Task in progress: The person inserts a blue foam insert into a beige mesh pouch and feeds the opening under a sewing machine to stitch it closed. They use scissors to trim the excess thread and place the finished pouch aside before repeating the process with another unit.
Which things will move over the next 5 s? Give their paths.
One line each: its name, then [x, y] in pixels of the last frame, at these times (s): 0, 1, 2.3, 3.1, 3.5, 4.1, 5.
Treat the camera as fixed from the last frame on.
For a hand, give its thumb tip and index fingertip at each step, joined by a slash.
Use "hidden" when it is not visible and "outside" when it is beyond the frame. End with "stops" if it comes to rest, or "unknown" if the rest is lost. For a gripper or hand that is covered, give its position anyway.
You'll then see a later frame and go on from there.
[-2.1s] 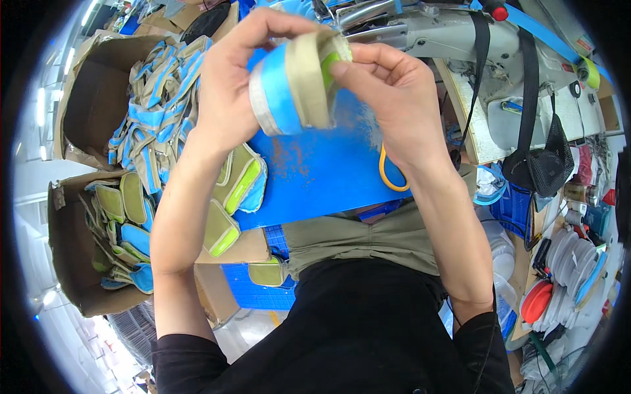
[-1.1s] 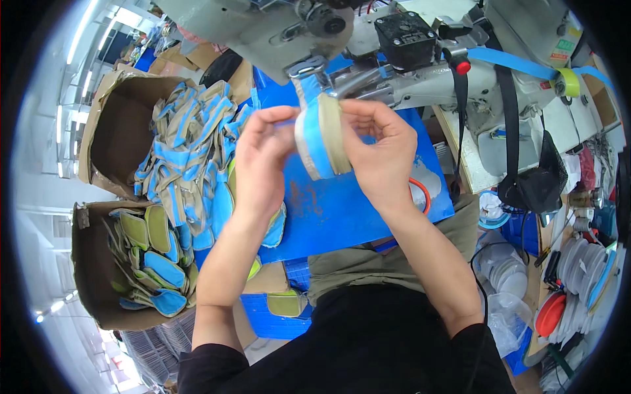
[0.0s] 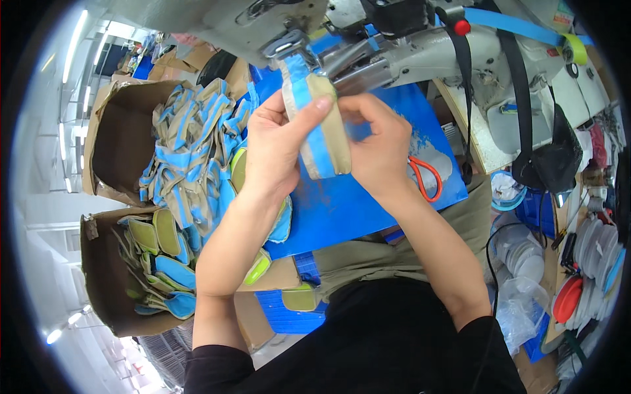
blue and beige pouch with green mesh panel: [317, 120] [329, 134] [322, 133] [328, 159] [328, 155] [332, 150] [330, 146]
left hand: [326, 102]/[322, 91] [335, 93]/[315, 72] [328, 138]/[328, 122] [316, 128]/[321, 114] [320, 127]/[323, 112] [326, 133]/[329, 118] [340, 189]/[335, 155]
right hand: [329, 123]/[339, 108] [339, 119]/[338, 103] [361, 157]/[354, 131] [360, 159]/[348, 144] [360, 158]/[351, 142] [363, 160]/[355, 146] [376, 166]/[366, 150]

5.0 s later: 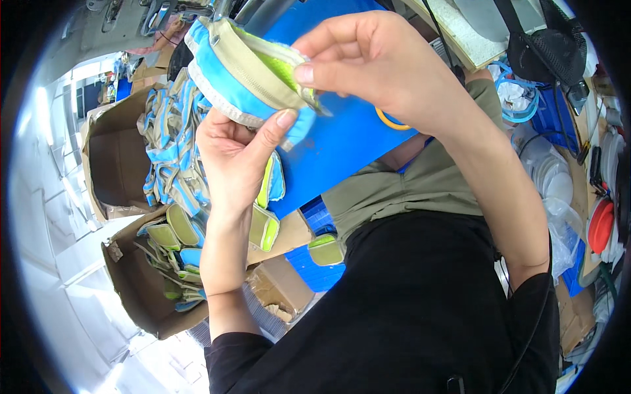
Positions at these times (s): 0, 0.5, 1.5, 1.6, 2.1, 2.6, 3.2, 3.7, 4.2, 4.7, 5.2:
blue and beige pouch with green mesh panel: [251, 79] [253, 78] [246, 78] [247, 82] [255, 73] [248, 64] [241, 60] [237, 52] [222, 50] [228, 53] [232, 52]
left hand: [286, 121]/[271, 87] [294, 115]/[279, 87] [215, 66]/[239, 51] [224, 60]/[244, 51] [249, 41]/[254, 37] [239, 33]/[244, 29] [238, 35]/[240, 28] [238, 24]/[242, 22] [220, 48]/[233, 37] [237, 48]/[235, 34] [240, 47]/[239, 31]
right hand: [302, 78]/[292, 67] [303, 78]/[295, 68] [274, 78]/[272, 76] [277, 80]/[272, 80] [293, 78]/[285, 72] [279, 65]/[269, 59] [269, 53]/[262, 47] [257, 43]/[253, 37] [254, 58]/[253, 34] [261, 55]/[252, 35] [271, 59]/[258, 36]

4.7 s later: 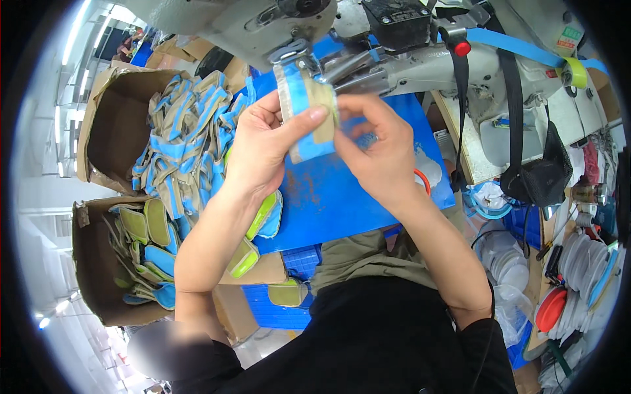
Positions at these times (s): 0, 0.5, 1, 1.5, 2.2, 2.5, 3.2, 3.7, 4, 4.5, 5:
blue and beige pouch with green mesh panel: [308, 110] [309, 110] [308, 104] [298, 108] [313, 117] [312, 118] [305, 123] [302, 123] [310, 120] stops
left hand: [321, 114]/[319, 95] [324, 114]/[322, 94] [323, 103]/[322, 89] [295, 93]/[305, 87] [324, 97]/[314, 80] [320, 107]/[316, 92] [283, 107]/[306, 105] [294, 105]/[309, 106] [321, 113]/[323, 106] [337, 115]/[338, 110] [324, 108]/[326, 100]
right hand: [333, 127]/[335, 108] [335, 132]/[336, 108] [331, 122]/[332, 104] [323, 125]/[330, 112] [336, 132]/[335, 114] [335, 128]/[332, 110] [327, 136]/[325, 117] [327, 137]/[326, 118] [339, 145]/[334, 120] [350, 148]/[339, 117] [344, 140]/[336, 115]

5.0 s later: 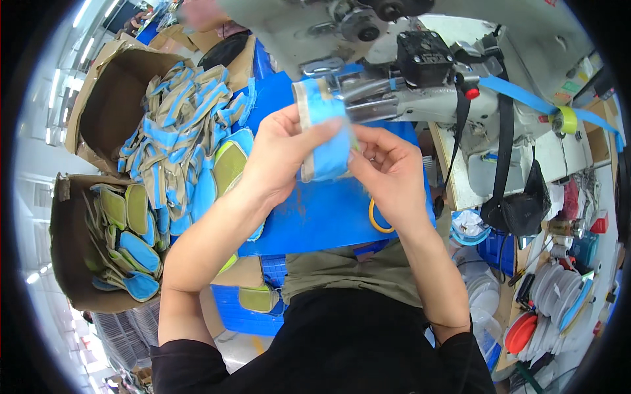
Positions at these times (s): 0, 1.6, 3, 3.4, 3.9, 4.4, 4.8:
left hand: [336, 124]/[337, 116] [321, 120]/[336, 122] [303, 101]/[318, 103] [310, 109]/[319, 106] [332, 122]/[334, 113] [327, 115]/[328, 106] [332, 122]/[326, 104]
right hand: [348, 157]/[343, 132] [347, 150]/[345, 131] [336, 132]/[345, 123] [329, 132]/[339, 123] [343, 138]/[344, 128] [337, 135]/[341, 121] [339, 141]/[340, 125]

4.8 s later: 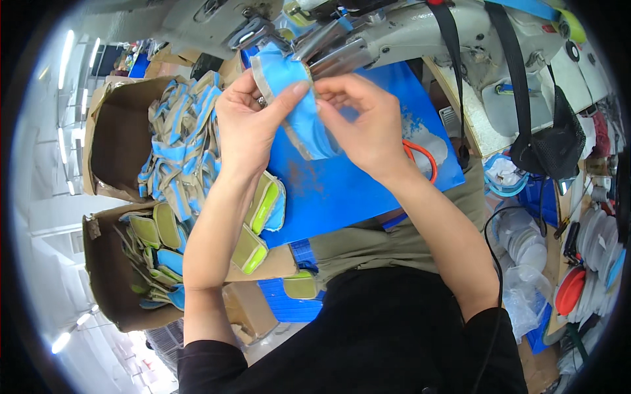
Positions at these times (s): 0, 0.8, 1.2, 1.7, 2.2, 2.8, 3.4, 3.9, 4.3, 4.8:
blue and beige pouch with green mesh panel: [296, 104] [311, 94] [319, 115] [320, 129] [320, 120] [312, 120] [311, 128] [316, 122] [311, 118] [323, 77]
left hand: [303, 88]/[293, 72] [316, 88]/[302, 66] [308, 77]/[295, 49] [315, 76]/[296, 52] [312, 73]/[289, 53] [280, 69]/[280, 56] [277, 71]/[280, 60] [270, 44]/[281, 37] [268, 37]/[279, 31] [261, 25]/[270, 26]
right hand: [319, 106]/[316, 89] [324, 111]/[325, 97] [323, 109]/[321, 93] [321, 109]/[321, 93] [401, 34]/[398, 33] [300, 100]/[303, 90] [307, 107]/[307, 98] [313, 93]/[309, 86] [317, 99]/[311, 91] [347, 85]/[352, 73]

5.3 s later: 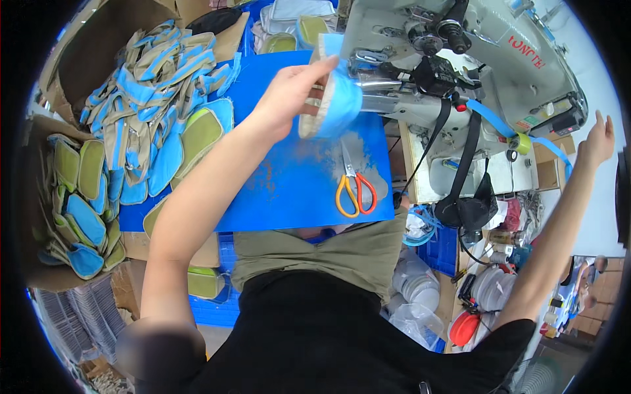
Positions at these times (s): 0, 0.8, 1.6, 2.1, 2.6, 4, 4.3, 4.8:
blue and beige pouch with green mesh panel: [331, 94] [319, 105] [285, 145] [285, 149] [283, 196] [290, 205] [299, 213] [313, 267]
scissors with orange and red handles: [351, 175] [351, 175] [331, 181] [340, 189] [345, 170] [343, 155] stops
left hand: [334, 60]/[334, 85] [306, 99]/[317, 98] [273, 143]/[281, 137] [301, 177]/[295, 171] [255, 230]/[251, 223] [278, 161]/[280, 155] [274, 198]/[285, 179] [285, 257]/[292, 244]
right hand: [599, 109]/[604, 113] [568, 151]/[571, 148] [335, 211]/[346, 181] [333, 197]/[351, 181] [357, 193]/[363, 175] [314, 174]/[321, 156] [324, 213]/[325, 197] [337, 266]/[348, 263]

